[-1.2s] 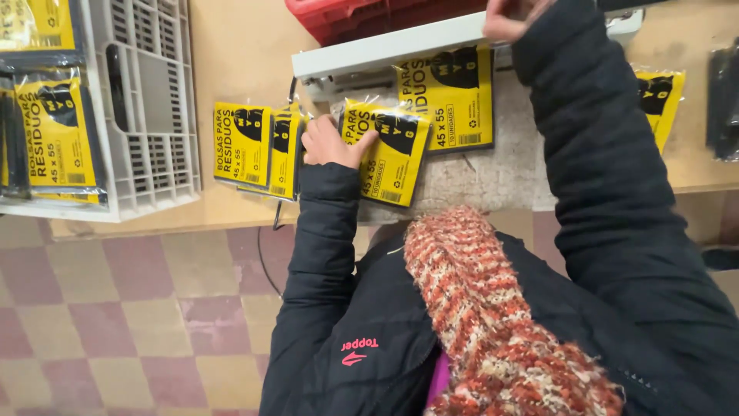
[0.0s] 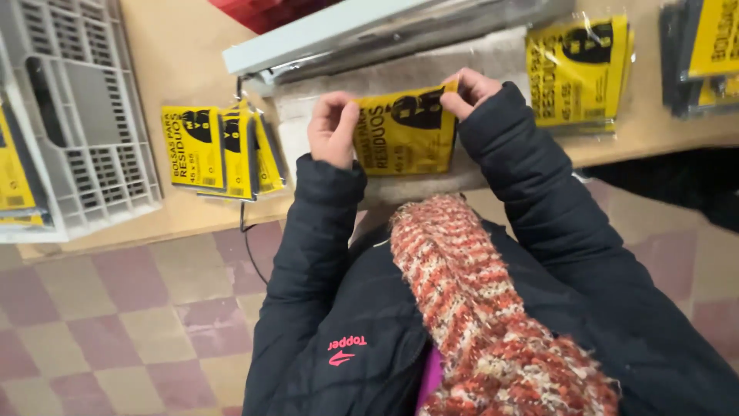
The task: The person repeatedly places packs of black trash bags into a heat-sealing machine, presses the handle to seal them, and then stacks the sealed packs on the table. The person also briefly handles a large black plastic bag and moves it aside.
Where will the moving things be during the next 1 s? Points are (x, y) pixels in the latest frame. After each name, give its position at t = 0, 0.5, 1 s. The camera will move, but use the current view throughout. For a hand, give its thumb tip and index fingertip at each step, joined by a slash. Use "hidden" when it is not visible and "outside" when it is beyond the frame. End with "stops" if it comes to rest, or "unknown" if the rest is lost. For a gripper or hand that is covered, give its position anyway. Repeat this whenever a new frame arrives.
yellow pack of trash bags: (404, 133) (406, 95) (411, 89)
left hand: (352, 103)/(348, 100) (359, 85)/(349, 87) (363, 79)/(356, 78)
right hand: (443, 107)/(439, 91) (445, 27)/(454, 31) unknown

